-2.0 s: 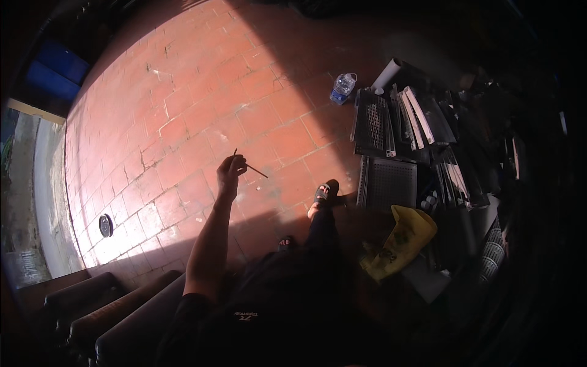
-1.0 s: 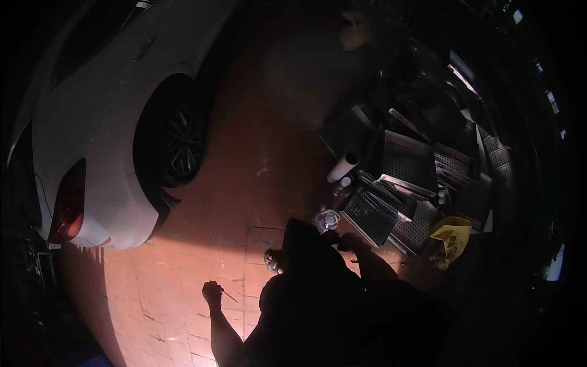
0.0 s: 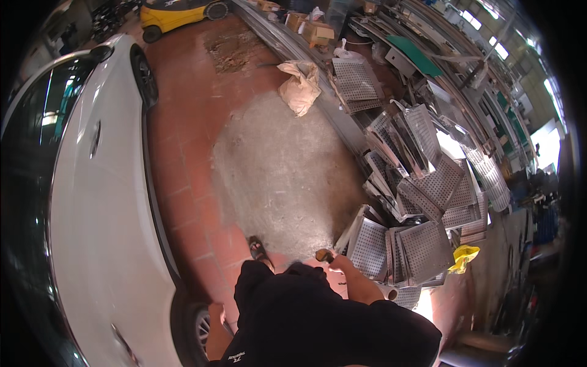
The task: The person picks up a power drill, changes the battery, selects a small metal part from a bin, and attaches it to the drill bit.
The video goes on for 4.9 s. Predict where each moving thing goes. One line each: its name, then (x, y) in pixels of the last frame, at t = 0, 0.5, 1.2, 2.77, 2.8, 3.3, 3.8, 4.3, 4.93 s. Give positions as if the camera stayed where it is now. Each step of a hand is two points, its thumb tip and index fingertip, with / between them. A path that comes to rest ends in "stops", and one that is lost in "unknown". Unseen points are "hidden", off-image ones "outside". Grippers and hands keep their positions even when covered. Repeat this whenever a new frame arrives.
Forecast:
yellow impact wrench with dark nose: (326, 257) (301, 215) (276, 94) (249, 43) (249, 42) (244, 35) (264, 29) outside outside
black battery with red button: hidden hidden hidden (288, 6) (288, 6) (290, 11) (288, 2) outside outside
left hand: (221, 302)/(222, 305) (180, 168)/(184, 167) (187, 98)/(190, 101) (257, 5)/(256, 8) (259, 5)/(258, 8) (292, 18)/(291, 17) (286, 5)/(288, 9) outside outside
right hand: (330, 267)/(334, 264) (300, 220)/(305, 222) (273, 97)/(277, 101) (244, 40)/(245, 44) (244, 40)/(245, 43) (243, 34)/(242, 35) (261, 27)/(260, 30) outside outside

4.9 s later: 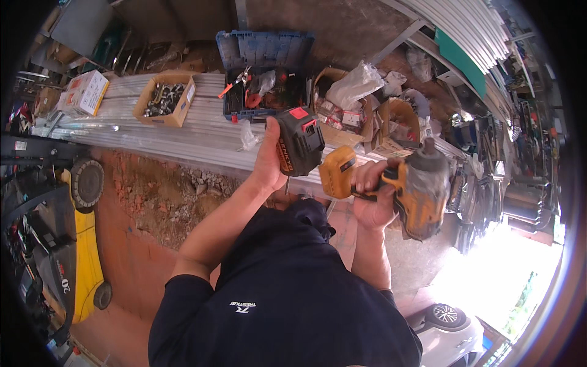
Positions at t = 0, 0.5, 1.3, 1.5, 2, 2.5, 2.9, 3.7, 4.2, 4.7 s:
yellow impact wrench with dark nose: (404, 188) (414, 256) (393, 251) (370, 240) (384, 227) (422, 178) (405, 152) (331, 206) (337, 218) (343, 212)
black battery with red button: (298, 141) (317, 155) (313, 168) (296, 164) (320, 183) (354, 185) (334, 163) (276, 86) stops
left hand: (267, 118)/(305, 116) (265, 128)/(326, 123) (274, 153)/(323, 150) (257, 153)/(302, 151) (318, 178)/(333, 185) (349, 181)/(355, 181) (324, 159)/(329, 167) (274, 94)/(272, 95) (292, 86)/(278, 90) (296, 88)/(280, 92)
right hand: (388, 190)/(388, 153) (393, 254)/(405, 225) (358, 235)/(371, 220) (341, 225)/(348, 214) (353, 229)/(364, 211) (410, 190)/(410, 179) (398, 160)/(396, 150) (320, 211)/(322, 208) (327, 221)/(329, 220) (333, 217)/(335, 213)

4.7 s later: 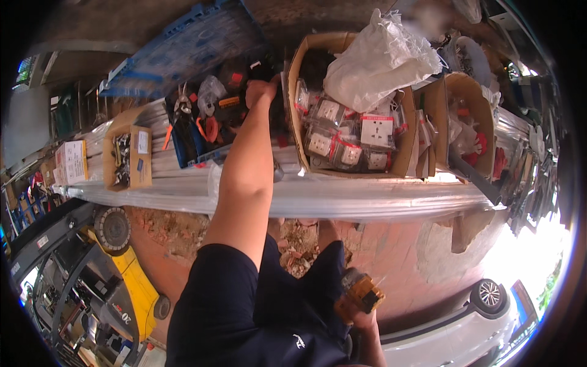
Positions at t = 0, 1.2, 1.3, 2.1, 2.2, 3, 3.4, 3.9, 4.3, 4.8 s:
L-shaped metal hex key: hidden (166, 296) (125, 343) hidden hidden hidden hidden hidden hidden hidden
yellow impact wrench with dark nose: (360, 294) (375, 356) hidden hidden hidden outside outside outside outside outside
black battery with white label: (260, 72) (79, 282) hidden hidden hidden outside outside outside outside outside
left hand: (276, 78)/(256, 89) (138, 270)/(142, 197) (107, 351)/(37, 256) unknown
right hand: (343, 304)/(348, 295) (327, 349)/(337, 334) outside unknown

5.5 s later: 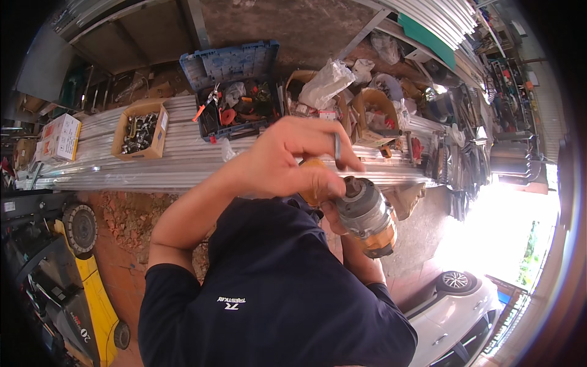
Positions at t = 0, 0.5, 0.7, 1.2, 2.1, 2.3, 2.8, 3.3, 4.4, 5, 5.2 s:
L-shaped metal hex key: (337, 147) (258, 196) (261, 200) (264, 198) hidden hidden hidden hidden hidden hidden hidden
yellow impact wrench with dark nose: (360, 213) (363, 221) (378, 215) (381, 202) (316, 225) (311, 225) (358, 224) (362, 203) (311, 89) stops
black battery with white label: (297, 165) (300, 165) (303, 171) (303, 173) (266, 172) (270, 171) (294, 180) (277, 183) (304, 187) (311, 192) (305, 193)
left hand: (339, 192)/(354, 163) (304, 149)/(309, 166) (308, 148)/(315, 156) (313, 151)/(315, 164) (268, 166)/(290, 177) (275, 167)/(294, 178) (301, 181)/(310, 186) (285, 180)/(290, 183) (298, 171)/(301, 181) (313, 181)/(303, 194) (305, 184)/(299, 195)
right hand: (321, 198)/(326, 187) (323, 213)/(332, 202) (337, 208)/(345, 200) (338, 198)/(349, 191) (301, 212)/(301, 192) (309, 215)/(305, 195) (361, 217)/(352, 204) (368, 188)/(363, 177) (351, 164)/(349, 167) (377, 150)/(392, 153) (378, 161)/(388, 162)

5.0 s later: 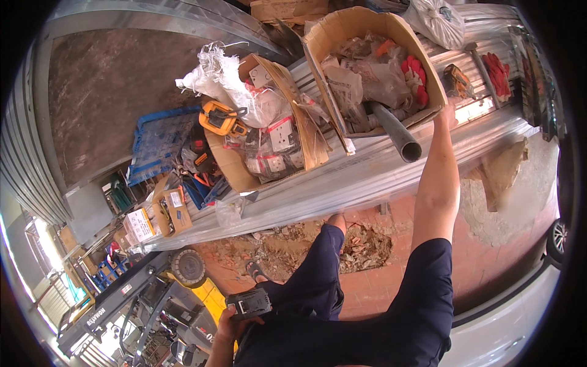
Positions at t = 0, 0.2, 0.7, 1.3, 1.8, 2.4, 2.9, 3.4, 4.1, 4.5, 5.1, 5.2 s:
L-shaped metal hex key: hidden hidden hidden (167, 333) (184, 344) (194, 342) (197, 337) (198, 331) hidden hidden outside outside
yellow impact wrench with silver nose: (456, 84) (448, 119) (270, 286) outside outside outside outside outside outside outside outside outside
black battery with white label: (249, 304) (247, 300) (211, 287) (158, 325) (174, 339) (187, 338) (192, 333) (194, 327) (174, 345) (206, 354) outside outside
left hand: (231, 306)/(254, 294) (232, 303)/(253, 293) (186, 284)/(209, 276) (140, 314)/(149, 317) (153, 332)/(182, 337) (165, 329)/(197, 339) (172, 325)/(205, 336) (173, 320)/(205, 328) (179, 302)/(211, 298) (219, 287)/(229, 277) outside outside
right hand: (436, 101)/(462, 98) (436, 133)/(456, 126) (289, 294)/(295, 259) outside outside outside outside/(184, 365) outside/(187, 361) outside/(181, 361) outside outside outside

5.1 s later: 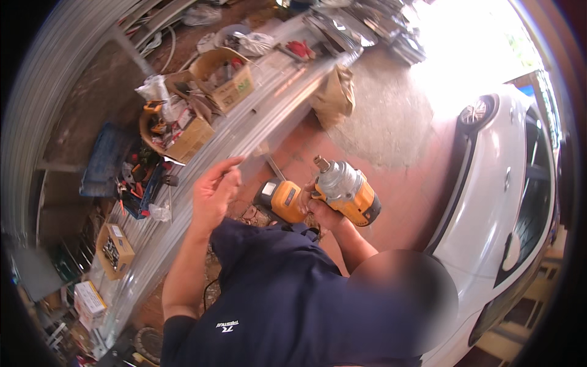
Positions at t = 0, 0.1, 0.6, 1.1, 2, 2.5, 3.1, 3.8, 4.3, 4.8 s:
L-shaped metal hex key: (223, 176) (289, 155) (402, 160) (426, 100) (470, 75) (483, 67) (481, 60) (483, 48) (476, 34) (462, 17)
yellow impact wrench with silver nose: (335, 195) (345, 203) (395, 194) (428, 139) (470, 101) (479, 86) (476, 63) (480, 48) (475, 35) (465, 20)
black battery with white label: (268, 193) (298, 181) (426, 156) (438, 124) (471, 95) (484, 84) (480, 64) (480, 46) (475, 33) (461, 16)
left hand: (235, 176)/(239, 159) (296, 178)/(305, 165) (403, 186)/(411, 179) (429, 114)/(434, 109) (469, 58)/(471, 62) (484, 65)/(485, 71) (480, 61)/(480, 64) (481, 48)/(481, 50) (475, 34)/(475, 35) (463, 18)/(464, 19)
right hand: (307, 199)/(307, 186) (317, 206)/(320, 191) (387, 181)/(400, 177) (421, 134)/(430, 127) (466, 98)/(470, 95) (476, 83)/(480, 82) (475, 68)/(476, 65) (482, 48)/(482, 47) (477, 34)/(476, 33) (461, 19)/(460, 19)

